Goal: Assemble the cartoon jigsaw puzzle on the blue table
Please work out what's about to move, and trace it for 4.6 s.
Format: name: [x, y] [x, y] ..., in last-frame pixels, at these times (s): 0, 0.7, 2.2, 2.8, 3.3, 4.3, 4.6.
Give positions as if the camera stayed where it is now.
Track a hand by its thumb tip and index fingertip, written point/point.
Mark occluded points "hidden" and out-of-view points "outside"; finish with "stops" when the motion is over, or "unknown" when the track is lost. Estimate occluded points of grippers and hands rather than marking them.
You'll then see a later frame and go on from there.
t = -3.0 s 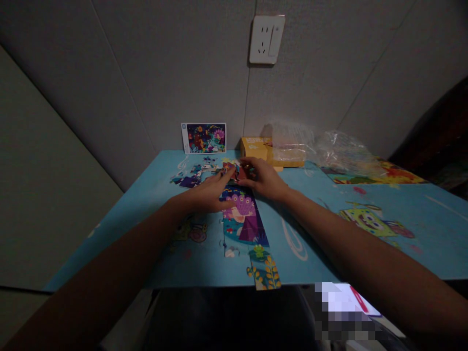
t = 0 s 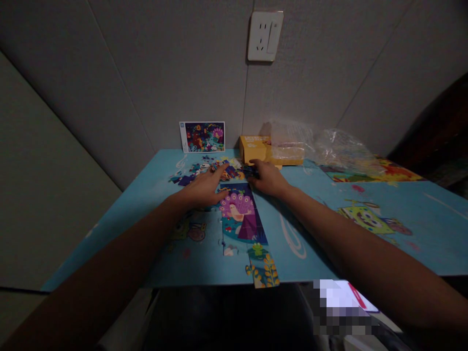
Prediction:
left hand: [228, 192]/[227, 163] [229, 193]/[227, 165] [234, 204]/[239, 175] [236, 187]/[237, 175] [235, 194]/[240, 181] stops
right hand: [250, 179]/[250, 162] [251, 176]/[255, 162] [248, 172]/[242, 166] [251, 176]/[254, 174] [251, 176]/[254, 176] [252, 189]/[246, 176] [252, 190]/[244, 176]

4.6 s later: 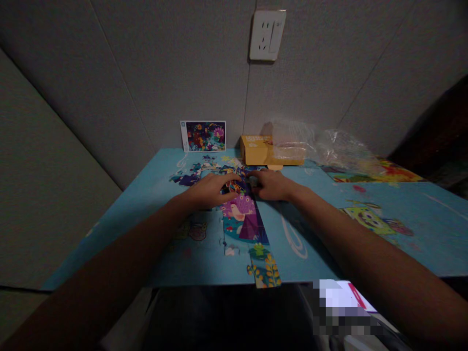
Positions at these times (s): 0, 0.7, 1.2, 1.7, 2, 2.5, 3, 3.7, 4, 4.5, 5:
dark blue patterned puzzle piece: [246, 176] [246, 175] [247, 181] [254, 183] [252, 183] [256, 178] hidden hidden hidden hidden hidden
red, white and blue puzzle piece: hidden hidden hidden hidden hidden hidden hidden hidden [210, 174] [210, 174] [218, 167]
left hand: [237, 194]/[241, 180] [238, 196]/[243, 183] [236, 197]/[245, 187] [238, 197]/[245, 186] [237, 196]/[245, 185] [238, 192]/[244, 182] [242, 188]/[248, 183] [219, 163]/[222, 154] [206, 175]/[193, 170] [204, 178]/[197, 176] [223, 178]/[219, 167]
right hand: [253, 190]/[245, 175] [252, 170]/[243, 166] [244, 172]/[242, 166] [268, 203]/[273, 187] [257, 196]/[267, 193] [247, 161]/[252, 165] [242, 167]/[248, 175] [255, 157]/[255, 165] [252, 166]/[254, 164] [246, 167]/[247, 169] [241, 183]/[230, 164]

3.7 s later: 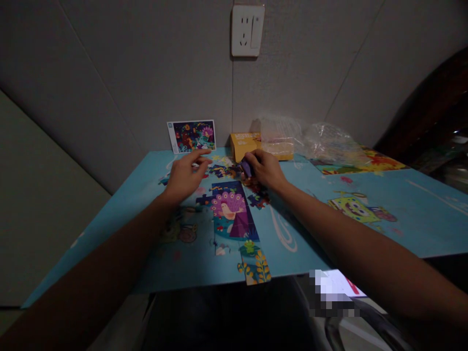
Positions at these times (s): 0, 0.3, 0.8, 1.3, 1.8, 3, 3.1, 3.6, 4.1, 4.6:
navy puzzle piece with yellow streak: hidden hidden hidden hidden [219, 173] [218, 168] [223, 168] [222, 170] [221, 174] [214, 186]
red, white and blue puzzle piece: hidden [202, 175] [202, 175] [208, 167] hidden hidden hidden hidden hidden hidden
left hand: [207, 163]/[210, 154] [197, 176]/[183, 171] [195, 179]/[188, 177] [213, 178]/[208, 167] [214, 180]/[216, 168] [218, 171]/[219, 168] [219, 169]/[220, 161] [222, 182]/[224, 163] [220, 184]/[219, 169] [210, 195]/[209, 184]
right hand: [244, 155]/[244, 163] [243, 164]/[244, 162] [236, 165]/[237, 167] [231, 182]/[219, 163] [237, 171]/[239, 168] [228, 181]/[222, 160] [227, 181]/[221, 157] [225, 181]/[224, 162] [224, 184]/[223, 165] [224, 189]/[223, 179]

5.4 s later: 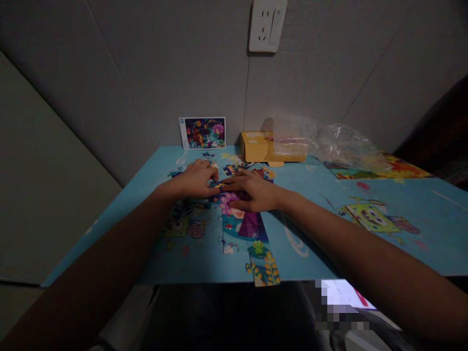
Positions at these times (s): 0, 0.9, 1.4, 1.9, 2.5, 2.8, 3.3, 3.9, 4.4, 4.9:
left hand: [220, 191]/[215, 182] [215, 190]/[211, 183] [216, 189]/[215, 184] [220, 186]/[217, 187] [221, 187]/[219, 190] [221, 188]/[218, 190] [221, 191]/[218, 193] [210, 174]/[210, 171] [197, 172]/[187, 170] [195, 174]/[183, 171]
right hand: [230, 206]/[219, 193] [230, 207]/[217, 193] [230, 209]/[217, 195] [230, 204]/[224, 195] [230, 204]/[225, 197] [231, 204]/[225, 197] [231, 203]/[225, 197] [232, 199]/[226, 195] [233, 196]/[227, 194] [234, 196]/[227, 194]

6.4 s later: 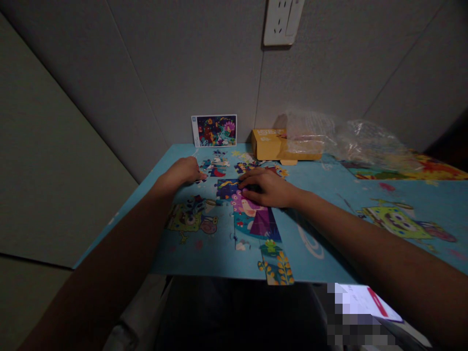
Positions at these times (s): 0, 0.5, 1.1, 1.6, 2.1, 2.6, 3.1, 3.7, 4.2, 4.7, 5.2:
purple puzzle piece: hidden hidden [202, 160] [242, 176] [243, 174] [243, 176] [222, 155] [209, 149] [214, 175] [209, 182] [195, 147]
left hand: [205, 178]/[197, 176] [203, 177]/[195, 173] [211, 165]/[203, 162] [246, 170]/[242, 170] [242, 165]/[238, 165] [241, 165]/[236, 167] [220, 147]/[221, 144] [206, 143]/[209, 140] [218, 168]/[220, 168] [213, 172]/[213, 174] [191, 139]/[192, 140]
right hand: [244, 194]/[238, 192] [244, 193]/[238, 191] [244, 193]/[236, 187] [243, 183]/[241, 167] [243, 187]/[239, 163] [242, 188]/[239, 166] [243, 180]/[241, 158] [247, 171]/[245, 164] [248, 172]/[244, 170] stops

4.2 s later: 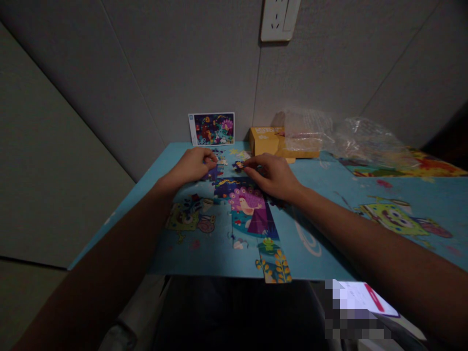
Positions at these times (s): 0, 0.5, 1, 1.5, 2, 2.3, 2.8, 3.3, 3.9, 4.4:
purple puzzle piece: [211, 174] [206, 181] [192, 146] [195, 149] [203, 158] [199, 161] hidden hidden hidden hidden
left hand: [215, 167]/[217, 167] [210, 171]/[211, 173] [187, 137]/[189, 138] [191, 140]/[193, 142] [200, 152]/[205, 152] [195, 157]/[203, 158] [192, 164]/[201, 165] [192, 166]/[199, 167] [212, 166]/[208, 158] [215, 166]/[211, 156]

